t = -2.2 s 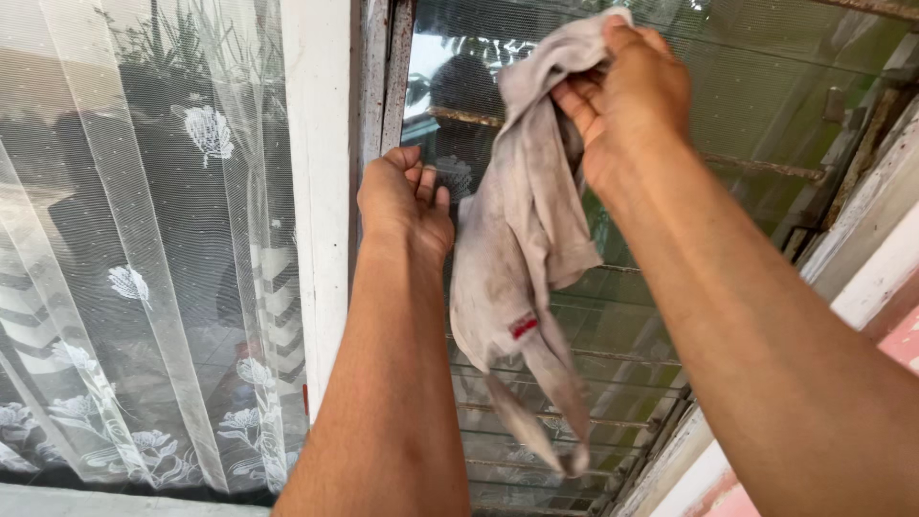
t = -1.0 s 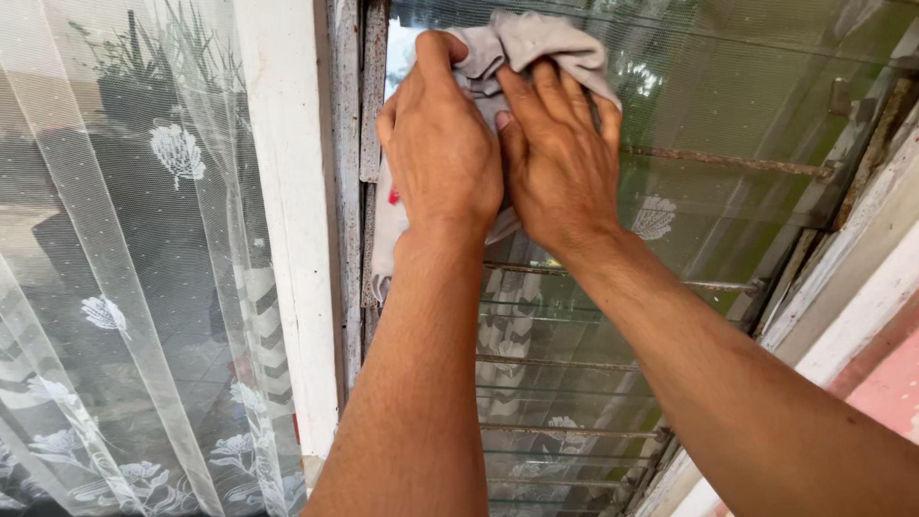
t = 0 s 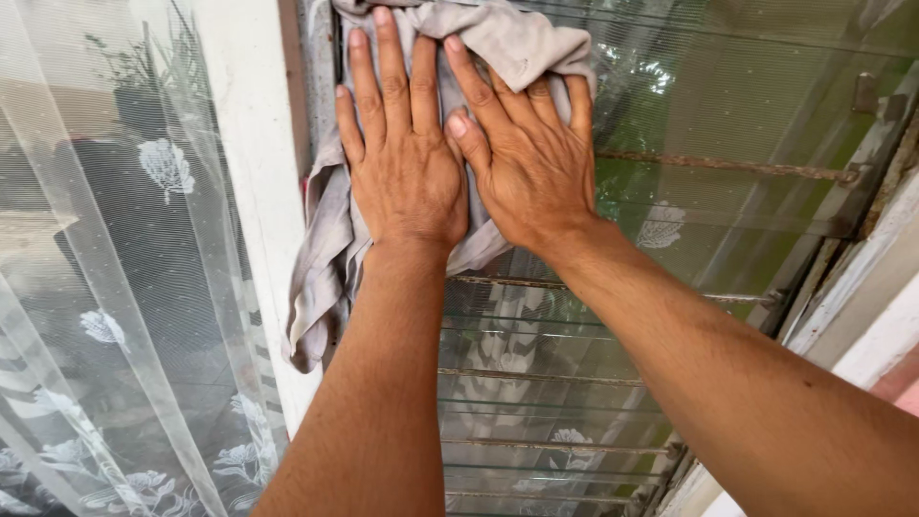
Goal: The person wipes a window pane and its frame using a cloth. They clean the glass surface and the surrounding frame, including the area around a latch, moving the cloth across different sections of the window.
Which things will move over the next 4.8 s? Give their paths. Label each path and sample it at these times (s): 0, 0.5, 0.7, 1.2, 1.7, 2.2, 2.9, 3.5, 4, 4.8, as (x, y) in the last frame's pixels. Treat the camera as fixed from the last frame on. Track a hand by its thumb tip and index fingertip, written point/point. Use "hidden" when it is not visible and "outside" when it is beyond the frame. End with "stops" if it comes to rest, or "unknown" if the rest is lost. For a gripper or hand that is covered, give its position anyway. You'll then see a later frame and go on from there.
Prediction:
stained light grey cloth: (431, 144) (471, 133) (505, 117) (691, 50) outside (831, 142) (540, 159) (456, 215) (438, 206) (503, 186)
left hand: (454, 107)/(423, 31) (492, 101)/(449, 30) (534, 83)/(496, 16) (736, 13)/outside outside (740, 149)/(769, 108) (357, 195)/(300, 94) (348, 152)/(290, 86) (376, 154)/(309, 80) (426, 162)/(360, 84)
right hand: (456, 118)/(456, 43) (499, 114)/(494, 48) (546, 94)/(544, 25) (774, 14)/outside outside (825, 72)/(908, 33) (459, 92)/(513, 16) (389, 201)/(388, 131) (374, 176)/(383, 124) (457, 191)/(463, 118)

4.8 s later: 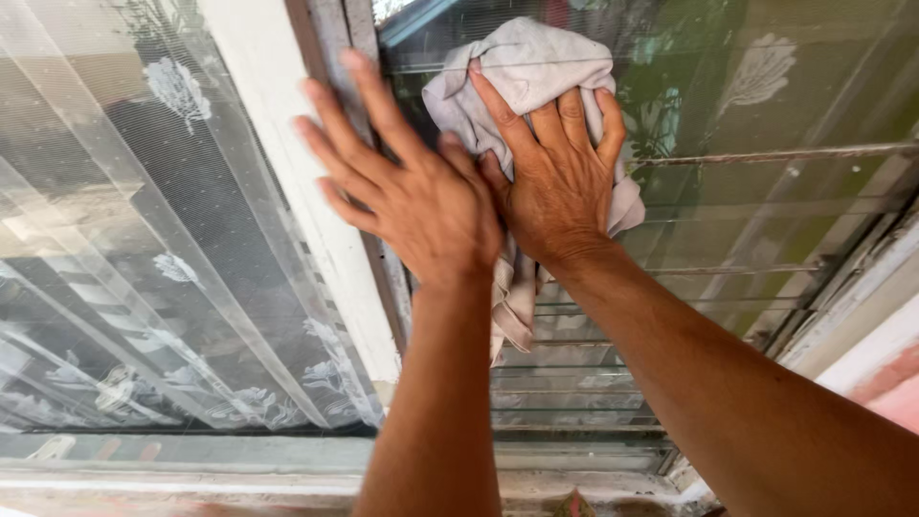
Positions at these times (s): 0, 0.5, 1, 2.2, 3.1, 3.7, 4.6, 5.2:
stained light grey cloth: (531, 144) (721, 123) outside (836, 161) (644, 208) (504, 253) (459, 222) (456, 242)
left hand: (441, 129)/(350, 60) (688, 158)/(646, 88) (876, 171)/(883, 69) (535, 165)/(483, 98) (422, 217)/(352, 162) (387, 241)/(334, 171) (378, 251)/(338, 194) (332, 291)/(309, 204)
right hand: (481, 153)/(477, 71) (654, 135)/(695, 42) (882, 101)/outside (760, 118)/(896, 58) (547, 190)/(624, 109) (435, 264)/(405, 197) (399, 250)/(381, 178) (409, 254)/(392, 178)

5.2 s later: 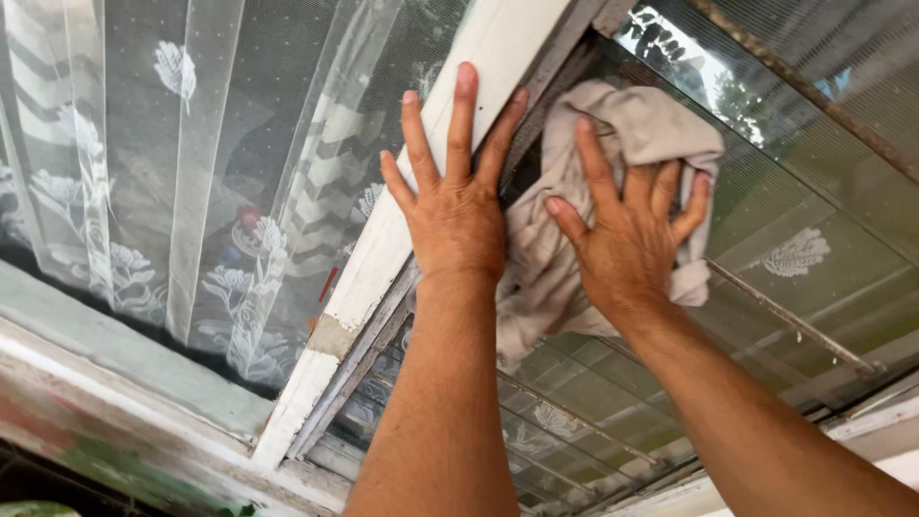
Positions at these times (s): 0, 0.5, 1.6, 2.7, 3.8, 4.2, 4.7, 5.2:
stained light grey cloth: (610, 208) (632, 198) (845, 270) (762, 236) (607, 156) (668, 215) (650, 271) (618, 228)
left hand: (454, 192)/(523, 93) (478, 178)/(531, 86) (522, 211)/(539, 67) (503, 209)/(555, 73) (505, 169)/(542, 91) (572, 182)/(552, 150) (595, 145)/(593, 147) (530, 150)/(612, 42)
right hand: (551, 198)/(593, 121) (573, 179)/(621, 99) (824, 208)/outside (697, 167)/(818, 104) (594, 158)/(616, 25) (655, 166)/(723, 113) (733, 238)/(750, 241) (658, 156)/(675, 145)

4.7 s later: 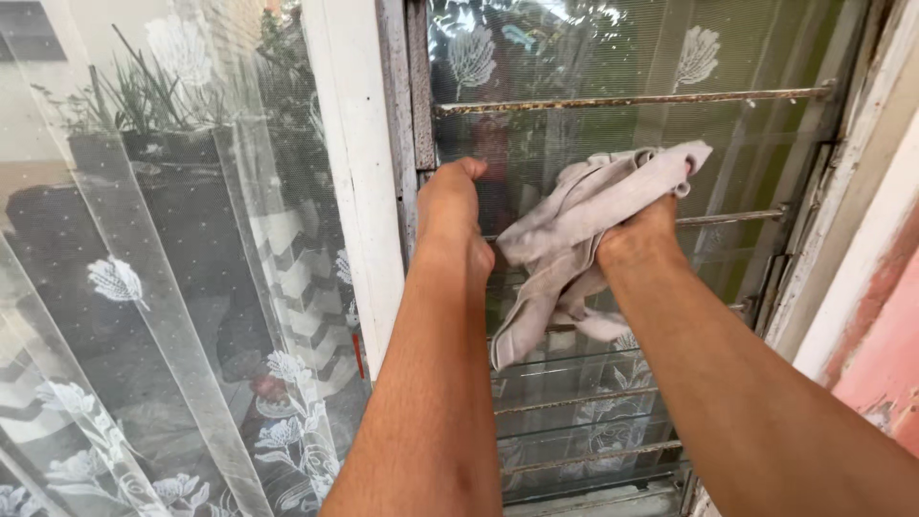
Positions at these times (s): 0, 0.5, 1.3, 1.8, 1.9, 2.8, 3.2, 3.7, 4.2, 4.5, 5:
stained light grey cloth: (586, 230) (539, 211) (536, 216) (513, 198) (504, 195) (571, 216) (554, 233) (550, 133) (557, 109) (614, 96) (720, 81)
left hand: (480, 159)/(479, 163) (434, 191)/(443, 79) (424, 204)/(447, 104) (433, 199)/(461, 109) (439, 189)/(457, 107) (433, 199)/(470, 109) (425, 197)/(456, 103) (434, 176)/(451, 84) (520, 141)/(514, 67) (594, 110)/(583, 22) (696, 91)/outside
right hand: (623, 166)/(636, 162) (530, 141)/(536, 129) (516, 135)/(527, 124) (456, 122)/(469, 107) (448, 121)/(460, 104) (572, 145)/(603, 132) (576, 166)/(583, 128) (502, 108)/(524, 41) (506, 81)/(523, 16) (578, 30)/outside (718, 13)/outside

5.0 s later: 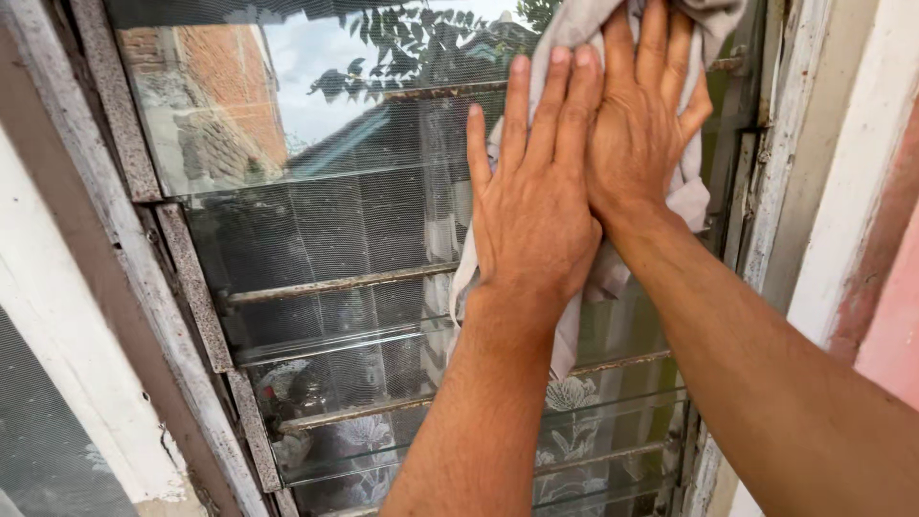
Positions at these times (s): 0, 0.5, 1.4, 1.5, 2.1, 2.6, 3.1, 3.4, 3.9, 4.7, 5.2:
stained light grey cloth: (596, 151) (671, 239) (668, 203) (657, 203) (651, 209) (668, 217) (661, 216) (687, 212) (677, 226) (634, 235) (534, 248)
left hand: (560, 172)/(583, 58) (616, 151)/(560, 127) (658, 201)/(644, 133) (655, 193)/(636, 139) (667, 188)/(638, 133) (671, 216)/(662, 161) (678, 212)/(656, 151) (687, 225)/(687, 150) (700, 220)/(695, 144) (622, 220)/(625, 157) (511, 231)/(506, 169)
right hand: (586, 66)/(616, 4) (682, 150)/(728, 102) (669, 150)/(694, 122) (669, 151)/(692, 130) (673, 179)/(664, 126) (677, 195)/(675, 141) (684, 205)/(689, 143) (718, 209)/(715, 146) (732, 125)/(728, 137) (675, 139)/(666, 146) (559, 150)/(551, 154)

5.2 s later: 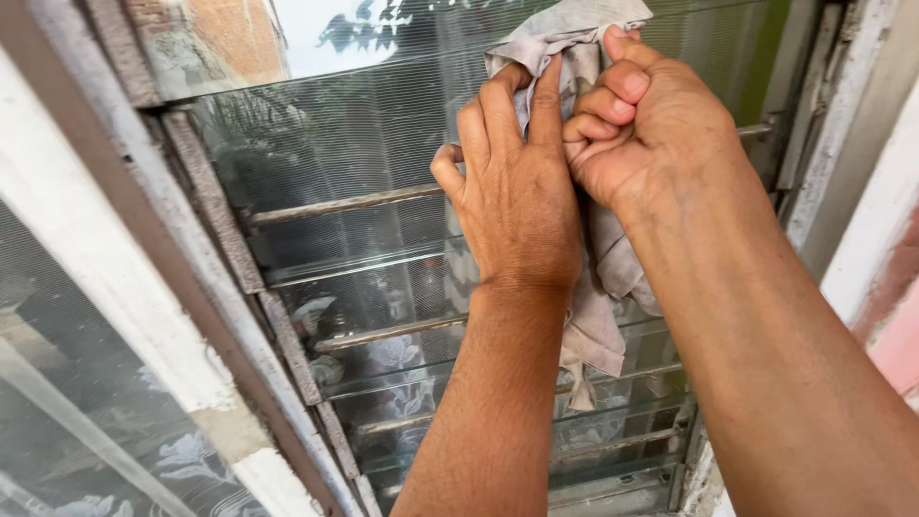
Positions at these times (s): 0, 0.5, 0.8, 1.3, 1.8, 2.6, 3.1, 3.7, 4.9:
stained light grey cloth: (582, 165) (403, 196) (278, 199) (268, 208) (437, 239) (713, 131) (850, 36) (847, 32) (881, 31)
left hand: (557, 142)/(556, 60) (349, 166)/(322, 93) (243, 190)/(176, 121) (224, 203)/(191, 173) (346, 127)/(378, 132) (696, 70)/(674, 16) (881, 15)/(751, 1) outside outside
right hand: (624, 35)/(613, 40) (404, 57)/(425, 56) (273, 94)/(292, 62) (262, 159)/(273, 144) (464, 103)/(448, 118) (766, 86)/(780, 25) outside outside outside

